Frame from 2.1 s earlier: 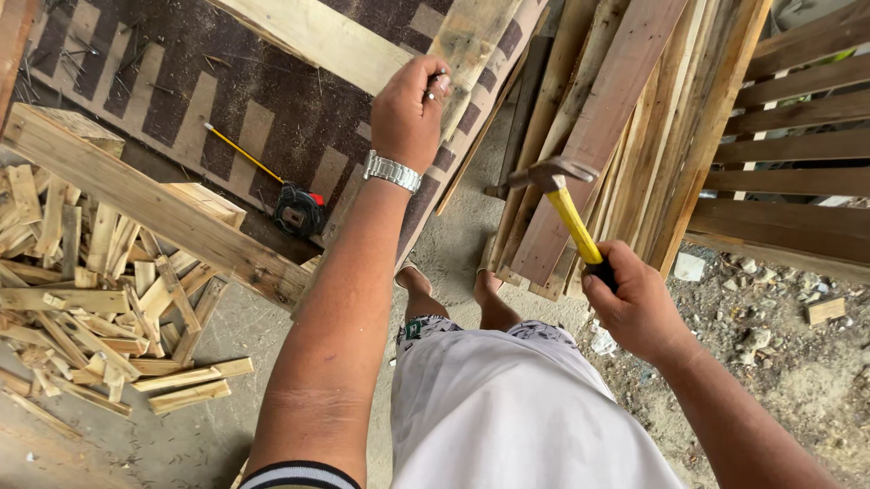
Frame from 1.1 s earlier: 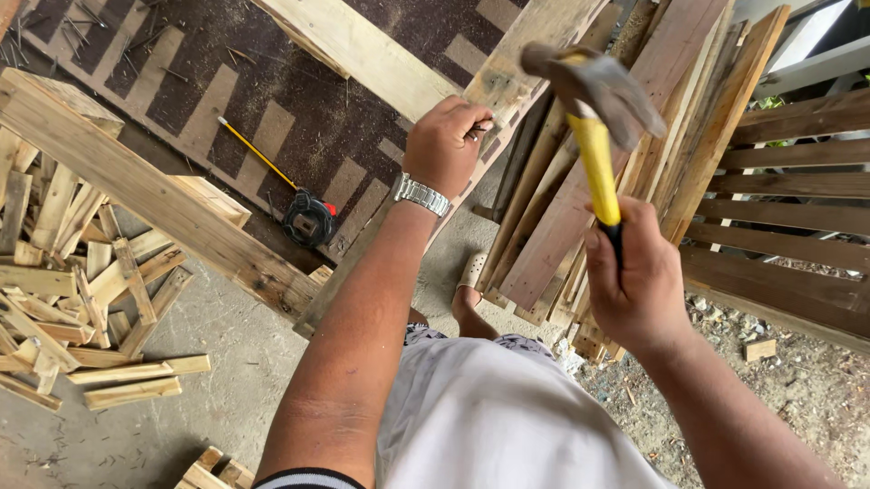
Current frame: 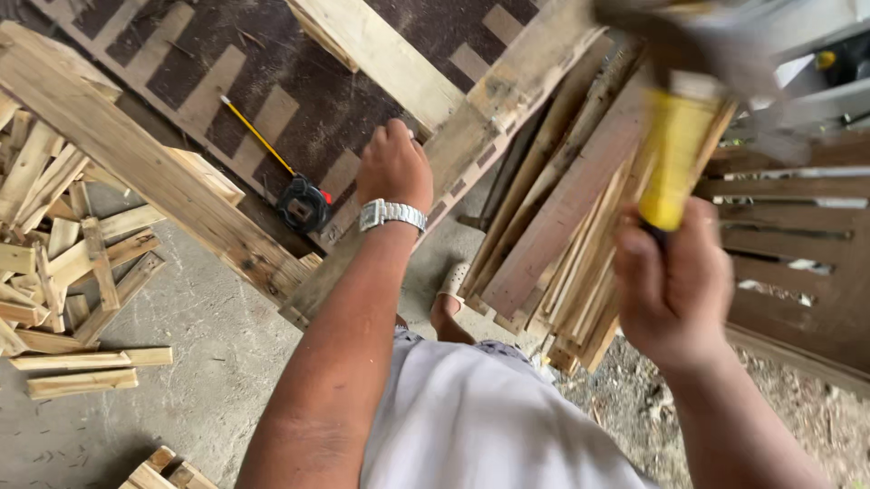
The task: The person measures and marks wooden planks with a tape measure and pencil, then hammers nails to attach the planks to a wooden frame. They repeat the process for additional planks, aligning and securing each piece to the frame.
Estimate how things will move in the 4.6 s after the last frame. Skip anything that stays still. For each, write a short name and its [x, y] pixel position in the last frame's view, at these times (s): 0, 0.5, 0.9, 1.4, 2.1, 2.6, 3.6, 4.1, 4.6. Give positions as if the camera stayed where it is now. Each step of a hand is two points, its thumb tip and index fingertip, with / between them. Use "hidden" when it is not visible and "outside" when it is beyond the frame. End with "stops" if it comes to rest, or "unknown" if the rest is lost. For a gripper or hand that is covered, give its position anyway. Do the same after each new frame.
yellow-handled claw hammer: [665, 201] [810, 218] [817, 240] [547, 191] [537, 196] [530, 206] [555, 194] [530, 209] [578, 219]
bunch of nails: hidden hidden hidden hidden [382, 136] [404, 134] [448, 130] [444, 131] hidden
left hand: [412, 138]/[403, 138] [412, 136]/[406, 139] [410, 134]/[404, 139] [411, 134]/[404, 134] [385, 131]/[387, 129] [433, 124]/[435, 122] [467, 129]/[467, 122] [467, 130]/[467, 121] [401, 160]/[398, 161]
right hand: [633, 236]/[634, 227] [697, 225]/[686, 195] [705, 222]/[689, 199] [580, 238]/[586, 232] [536, 221]/[543, 234] [516, 226]/[518, 242] [530, 219]/[535, 218] [517, 230]/[521, 241] [543, 239]/[550, 238]

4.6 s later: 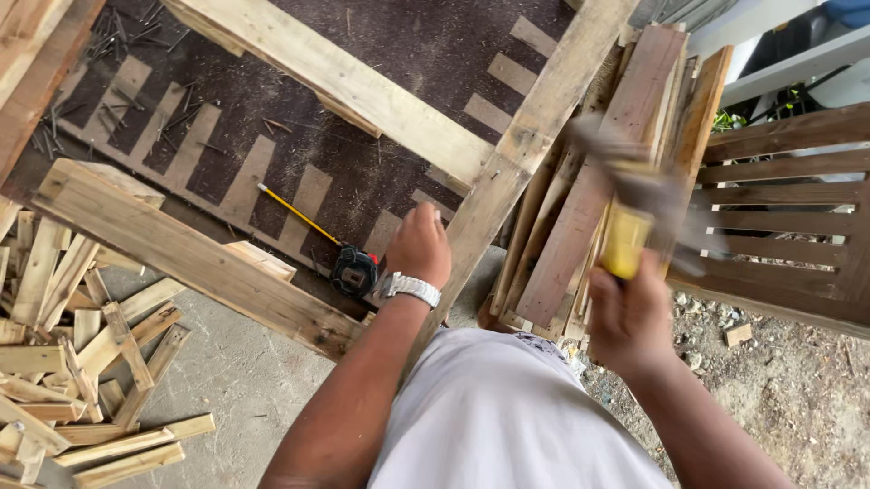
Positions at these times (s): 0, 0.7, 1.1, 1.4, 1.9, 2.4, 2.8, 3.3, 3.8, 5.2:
yellow-handled claw hammer: [624, 251] [704, 208] [753, 212] [556, 221] [669, 255] [604, 250] [650, 239] [695, 128] outside outside
bunch of nails: hidden hidden hidden hidden [413, 209] [513, 101] outside outside outside hidden
left hand: [438, 213]/[434, 214] [437, 216]/[433, 217] [438, 217]/[434, 214] [440, 210]/[433, 210] [412, 205]/[409, 208] [517, 81]/[513, 73] outside outside outside [590, 39]/[545, 50]
right hand: [595, 274]/[600, 271] [636, 252]/[638, 248] [702, 223]/[668, 226] [579, 242]/[574, 259] [579, 228]/[588, 231] [614, 265]/[615, 278] [651, 258]/[647, 278] [694, 150]/[685, 166] [775, 8]/[763, 11] [768, 48]/[760, 43]

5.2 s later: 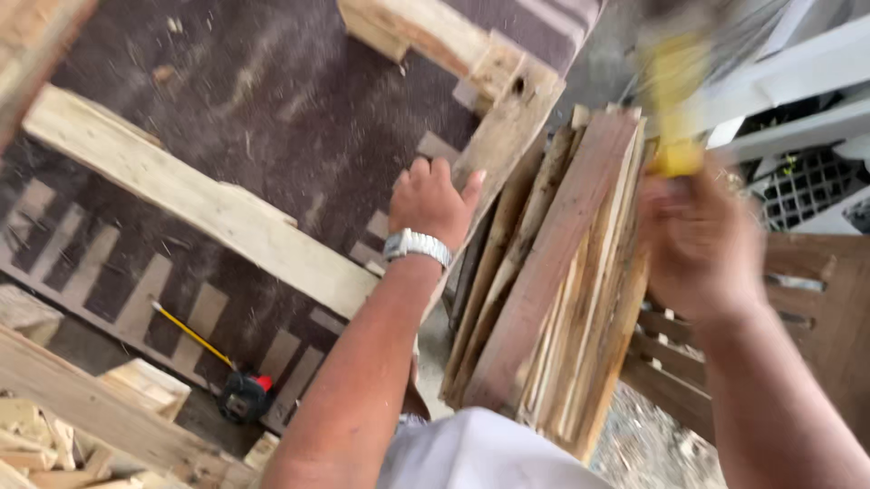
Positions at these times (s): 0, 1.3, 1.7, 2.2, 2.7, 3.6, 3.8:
yellow-handled claw hammer: [677, 143] [823, 209] [778, 168] [588, 146] [501, 285] outside outside
bunch of nails: hidden hidden hidden [395, 174] outside outside outside
left hand: [483, 171]/[443, 174] [480, 173]/[444, 179] [476, 176]/[439, 180] [408, 177]/[404, 177] outside [264, 481]/[259, 481] [268, 479]/[265, 481]
right hand: [662, 202]/[659, 190] [683, 176]/[653, 170] [633, 207]/[632, 199] [595, 183]/[606, 189] unknown

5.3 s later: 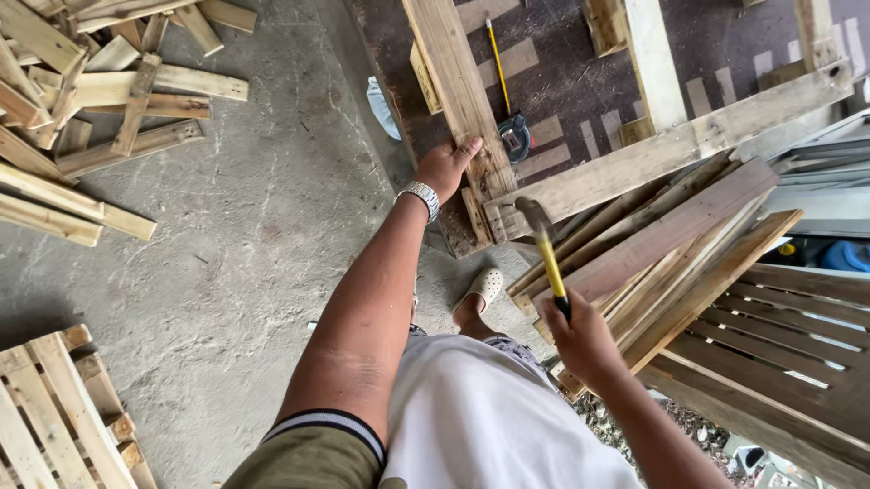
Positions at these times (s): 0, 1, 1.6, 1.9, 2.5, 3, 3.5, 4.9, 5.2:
yellow-handled claw hammer: [553, 276] [610, 285] [539, 282] [711, 383] [541, 312] [573, 379] [614, 304] [631, 307] [666, 240]
bunch of nails: hidden hidden hidden hidden hidden [425, 303] [515, 293] hidden [549, 245]
left hand: [478, 142]/[460, 174] [470, 146]/[450, 168] [471, 147]/[450, 175] [473, 144]/[455, 171] [428, 153]/[428, 172] [425, 309]/[435, 286] [511, 272]/[522, 281] [622, 153]/[625, 159] [554, 225]/[562, 216]
right hand: [576, 315]/[574, 329] [578, 307]/[569, 322] [559, 317]/[553, 320] [578, 298]/[568, 311] [559, 338]/[557, 344] [584, 396]/[578, 418] [631, 319]/[616, 332] [645, 326]/[635, 333] [684, 276]/[688, 253]

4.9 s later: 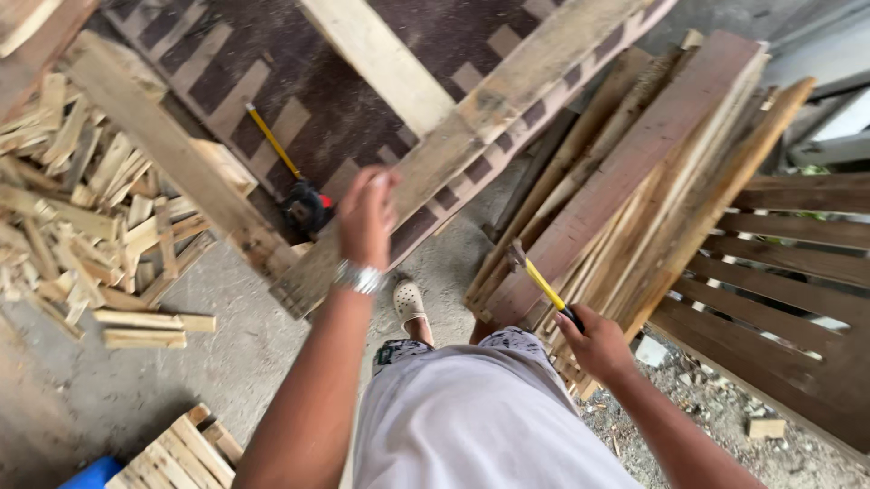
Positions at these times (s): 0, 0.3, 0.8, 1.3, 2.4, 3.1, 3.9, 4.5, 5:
yellow-handled claw hammer: [552, 295] [512, 230] [363, 177] [332, 162] stops
long yellowish wooden plank: [707, 224] [707, 224] [707, 224] [707, 224] [679, 250] [682, 214] [580, 220] outside outside
left hand: [383, 180]/[398, 180] [339, 281]/[349, 267] [299, 236]/[311, 239] [309, 191]/[317, 189] [295, 213]/[301, 208] [307, 202]/[309, 196] [245, 194]/[261, 200] [125, 71]/[137, 75] [99, 99]/[85, 35]
right hand: [558, 318]/[564, 323] [528, 272]/[532, 241] [384, 224]/[377, 181] [388, 271]/[396, 249] [578, 320]/[611, 317] [600, 330]/[608, 340] [436, 320]/[439, 334] [180, 58]/[215, 62] [188, 7]/[219, 14]

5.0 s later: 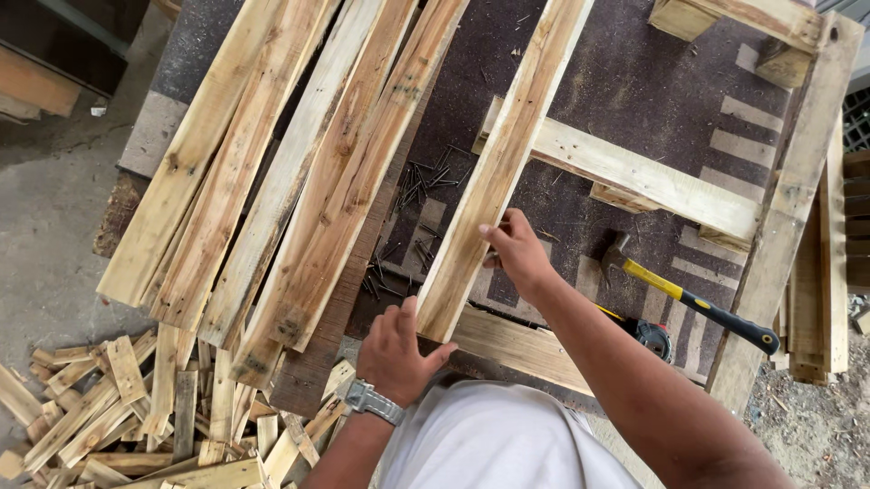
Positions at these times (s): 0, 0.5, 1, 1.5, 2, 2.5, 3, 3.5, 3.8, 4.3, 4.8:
bunch of nails: hidden hidden [398, 340] [399, 350] [398, 352] [399, 352] [399, 351] [400, 350] [401, 350] [402, 349] [393, 367]
long yellowish wooden plank: [517, 129] [519, 110] [499, 138] [493, 160] [492, 167] [493, 164] [494, 162] [484, 170] [485, 171] [490, 172] [483, 183]
left hand: [455, 345]/[411, 295] [430, 339]/[438, 341] [425, 333]/[404, 329] [421, 336]/[408, 319] [421, 335]/[413, 327] [421, 335]/[416, 332] [422, 334]/[416, 330] [423, 333]/[415, 330] [423, 334]/[414, 330] [412, 348]/[416, 336] [391, 361]/[397, 347]
right hand: [488, 230]/[492, 221] [485, 194]/[519, 182] [484, 198]/[488, 202] [482, 208]/[482, 201] [482, 209]/[482, 203] [484, 206]/[484, 202] [486, 206]/[486, 201] [473, 245]/[497, 212] [454, 352]/[438, 304] [455, 348]/[436, 305] [450, 349]/[431, 305]

